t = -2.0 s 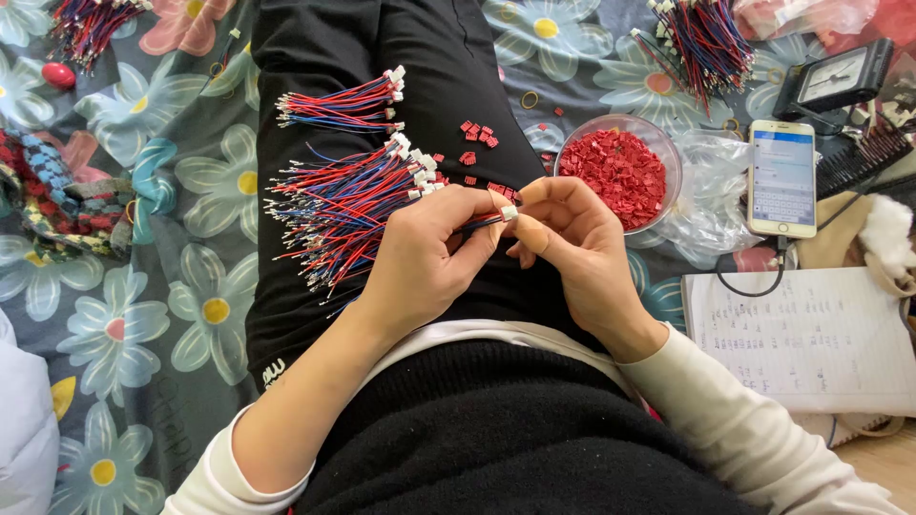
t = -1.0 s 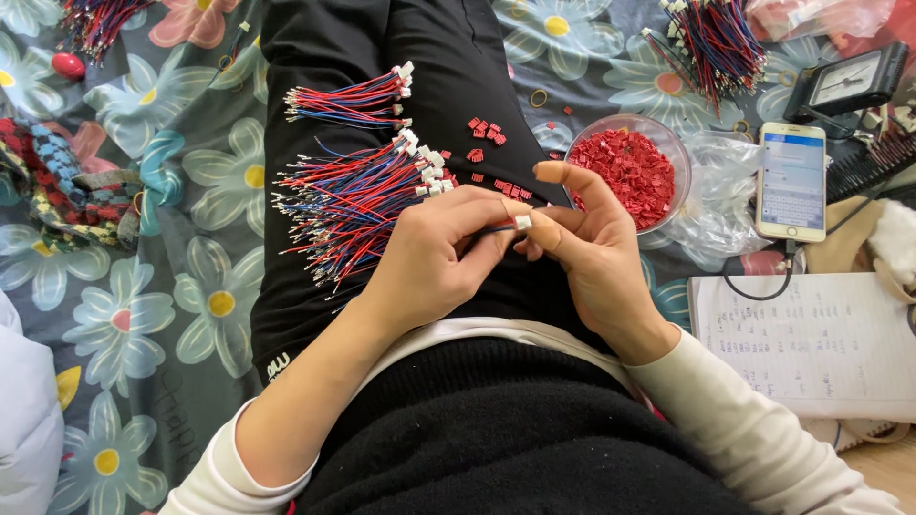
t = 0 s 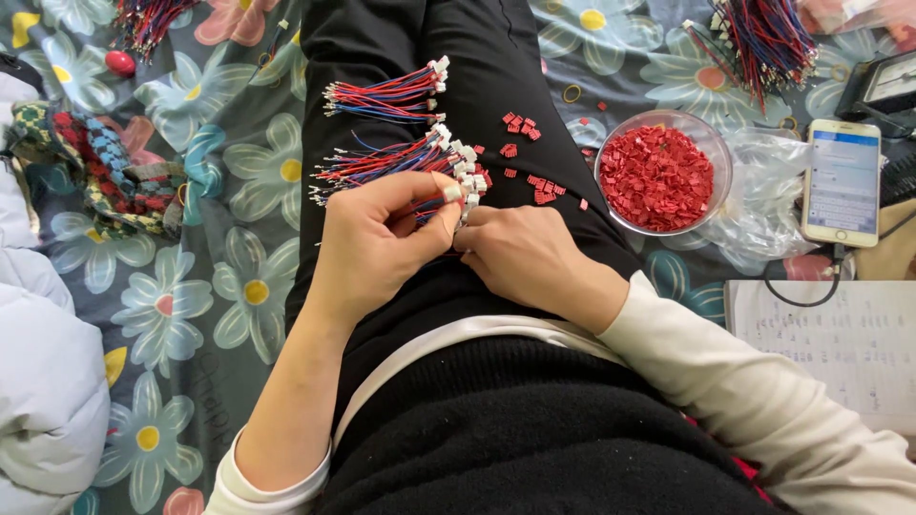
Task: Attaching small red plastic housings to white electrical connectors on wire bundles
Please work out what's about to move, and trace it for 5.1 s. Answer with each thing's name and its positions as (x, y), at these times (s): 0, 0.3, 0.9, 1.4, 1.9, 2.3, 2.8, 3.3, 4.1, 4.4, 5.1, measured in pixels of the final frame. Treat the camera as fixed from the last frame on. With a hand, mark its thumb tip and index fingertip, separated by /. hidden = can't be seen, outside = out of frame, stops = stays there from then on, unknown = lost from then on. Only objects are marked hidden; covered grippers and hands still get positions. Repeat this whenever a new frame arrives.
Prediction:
small bunch of wires with white connectors: (445, 195) (475, 241) (497, 250) (495, 250) (499, 249) (389, 189) (479, 160) (530, 162) (527, 193) (524, 214) (496, 212)
red and dark wire with white connector: hidden hidden hidden hidden hidden (433, 236) (478, 252) (510, 226) hidden hidden hidden
left hand: (470, 213)/(468, 188) (478, 256)/(490, 236) (493, 255)/(508, 236) (496, 250)/(512, 238) (499, 247)/(507, 247) (398, 198)/(427, 190) (478, 168)/(478, 168) (515, 177)/(506, 164) (545, 197)/(545, 190) (538, 216)/(535, 206) (519, 229)/(529, 207)
right hand: (459, 257)/(474, 255) (494, 263)/(488, 244) (517, 242)/(499, 241) (515, 244)/(500, 240) (511, 241)/(496, 245) (479, 193)/(477, 184) (518, 269)/(506, 255) (528, 236)/(523, 224) (553, 202)/(533, 197) (550, 204)/(527, 203) (535, 217)/(541, 186)

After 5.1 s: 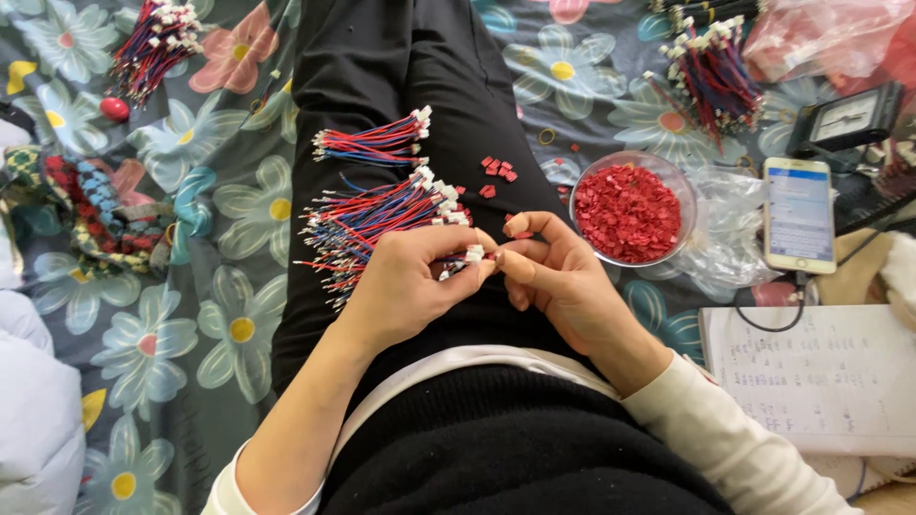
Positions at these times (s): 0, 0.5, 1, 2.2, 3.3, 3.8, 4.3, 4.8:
small bunch of wires with white connectors: (468, 256) (459, 265) (472, 267) (575, 245) (489, 251) (487, 271) (463, 274) (392, 193)
red and dark wire with white connector: hidden hidden hidden (498, 310) (519, 251) (508, 254) hidden hidden
left hand: (490, 271)/(499, 251) (487, 271)/(490, 261) (477, 264)/(491, 248) (562, 248)/(557, 235) (505, 259)/(513, 241) (496, 263)/(508, 253) (482, 273)/(494, 261) (396, 208)/(429, 189)
right hand: (507, 258)/(512, 229) (501, 258)/(492, 264) (493, 245)/(488, 258) (503, 326)/(504, 305) (535, 251)/(520, 232) (516, 261)/(502, 252) (499, 267)/(484, 264) (455, 266)/(469, 265)

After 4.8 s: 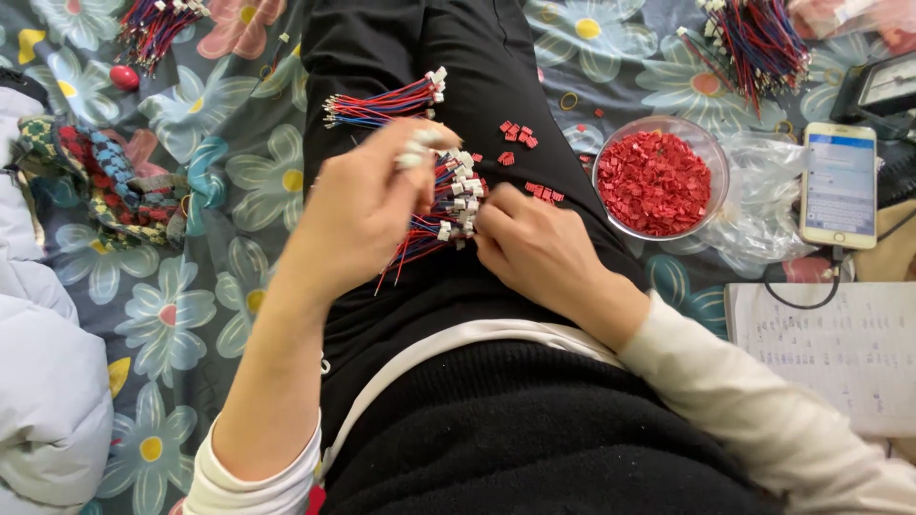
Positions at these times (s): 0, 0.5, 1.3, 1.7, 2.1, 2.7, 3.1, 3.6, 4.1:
small bunch of wires with white connectors: (417, 149) (546, 179) (532, 183) (524, 218) (517, 225) (497, 217) (500, 219) (461, 203) (386, 222)
red and black wire with white connector: (432, 249) (504, 266) (530, 236) (542, 241) hidden hidden hidden (511, 224) (505, 241)
left hand: (421, 165)/(455, 146) (535, 190)/(533, 173) (540, 204)/(534, 181) (554, 223)/(571, 203) (528, 231)/(543, 211) (529, 228)/(539, 205) (525, 230)/(539, 206) (494, 215)/(500, 194) (448, 227)/(449, 216)
right hand: (479, 231)/(493, 231) (531, 253)/(526, 245) (557, 207)/(544, 212) (570, 213)/(554, 212) (553, 212)/(538, 207) (548, 213)/(530, 219) (550, 210)/(529, 216) (550, 213)/(528, 219) (526, 226)/(513, 241)

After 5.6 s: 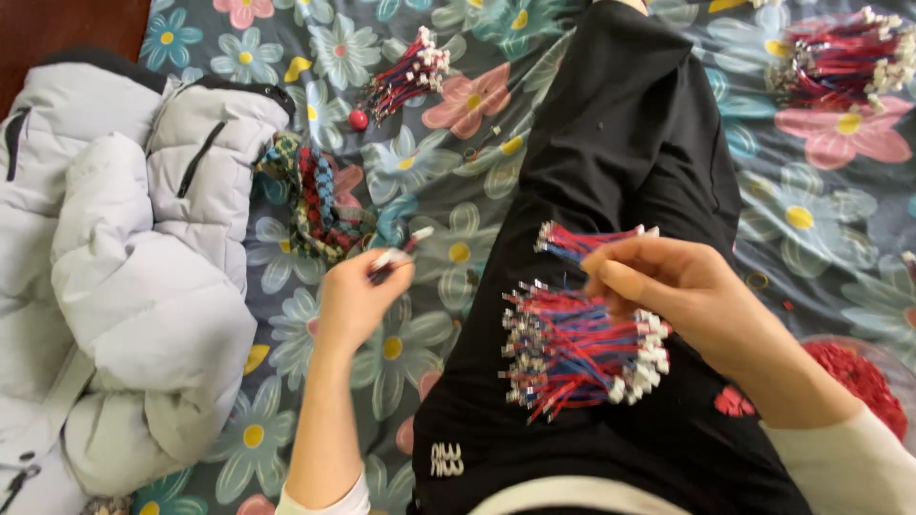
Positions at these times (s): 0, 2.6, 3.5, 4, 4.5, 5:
small bunch of wires with white connectors: (394, 257) (337, 270) (715, 455) (727, 453) (709, 443) (700, 415)
red and black wire with white connector: hidden hidden hidden (690, 496) (705, 500) (685, 478)
left hand: (406, 270)/(403, 276) (346, 278)/(338, 288) (711, 466)/(746, 452) (706, 455)/(755, 457) (738, 467)/(745, 443) (726, 439)/(727, 428)
right hand: (605, 270)/(584, 273) (807, 271)/(804, 273) (744, 454)/(734, 442) (736, 464)/(718, 449) (729, 455)/(716, 452) (720, 439)/(697, 421)

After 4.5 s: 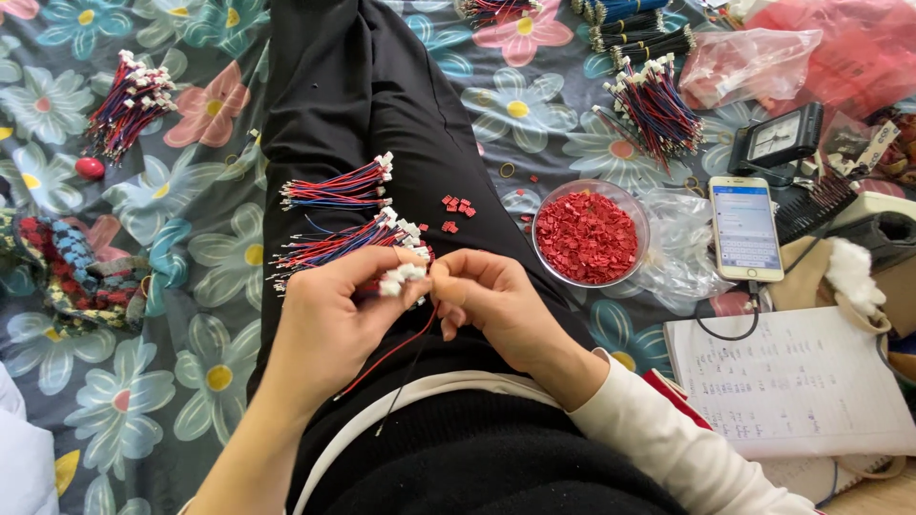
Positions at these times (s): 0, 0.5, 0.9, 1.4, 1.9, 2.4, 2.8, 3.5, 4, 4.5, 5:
small bunch of wires with white connectors: (396, 279) (397, 264) (404, 276) (398, 269) (404, 269) (414, 256) (418, 255) (436, 264) (431, 245) (425, 284) (425, 277)
red and black wire with white connector: (424, 328) (417, 322) (426, 319) (427, 292) (433, 323) (442, 312) (438, 316) (435, 330) (440, 336) (456, 331) (461, 332)
left hand: (423, 286)/(425, 266) (423, 273)/(422, 264) (427, 284)/(424, 272) (420, 283)/(422, 272) (426, 279)/(432, 283) (413, 271)/(418, 274) (420, 272)/(422, 277) (419, 280)/(406, 278) (421, 267)/(410, 268) (443, 305)/(431, 314) (444, 298)/(436, 306)
right hand: (434, 285)/(432, 290) (431, 278)/(424, 277) (440, 273)/(433, 272) (443, 269)/(435, 254) (455, 268)/(445, 252) (451, 267)/(436, 256) (450, 271)/(443, 257) (441, 283)/(443, 266) (439, 285)/(448, 263) (450, 267)/(467, 243) (451, 266)/(471, 245)

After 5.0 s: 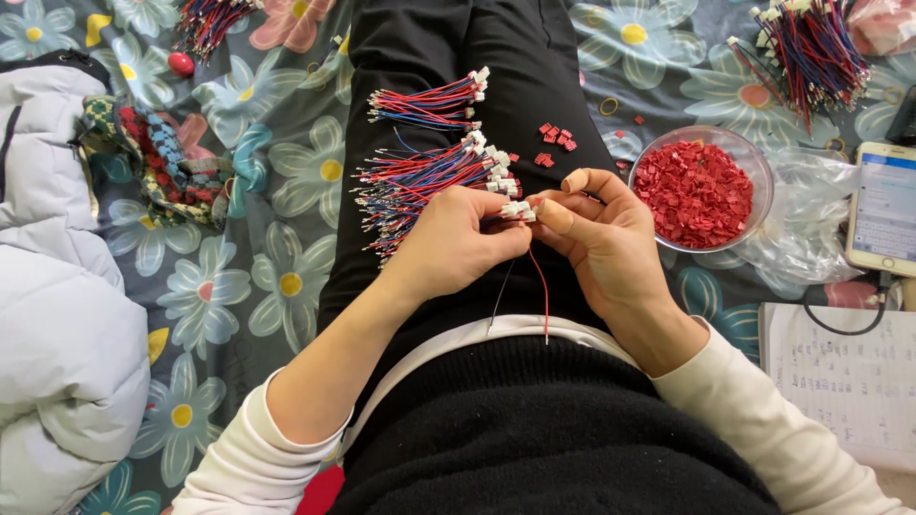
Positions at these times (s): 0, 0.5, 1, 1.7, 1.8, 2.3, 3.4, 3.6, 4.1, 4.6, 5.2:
small bunch of wires with white connectors: (512, 212) (494, 188) (505, 183) (489, 175) (490, 176) (491, 177) (497, 206) (501, 201) (513, 195) (515, 201) (521, 204)
small red plastic housing: hidden hidden hidden hidden hidden hidden (535, 194) (532, 192) (543, 181) (552, 180) (555, 182)
left hand: (530, 238)/(519, 245) (531, 202)/(517, 206) (531, 198)/(526, 207) (522, 191)/(519, 201) (522, 193)/(517, 203) (516, 198)/(507, 211) (522, 221)/(509, 227) (527, 219)/(515, 218) (540, 208)/(544, 195) (539, 204)/(550, 186) (541, 218)/(538, 207)
right hand: (543, 204)/(568, 184) (537, 203)/(566, 188) (526, 203)/(527, 183) (526, 215)/(521, 196) (523, 217)/(519, 196) (517, 223)/(514, 201) (543, 197)/(536, 194) (543, 194)/(537, 189) (550, 181)/(543, 174) (550, 181)/(526, 180) (552, 181)/(539, 179)

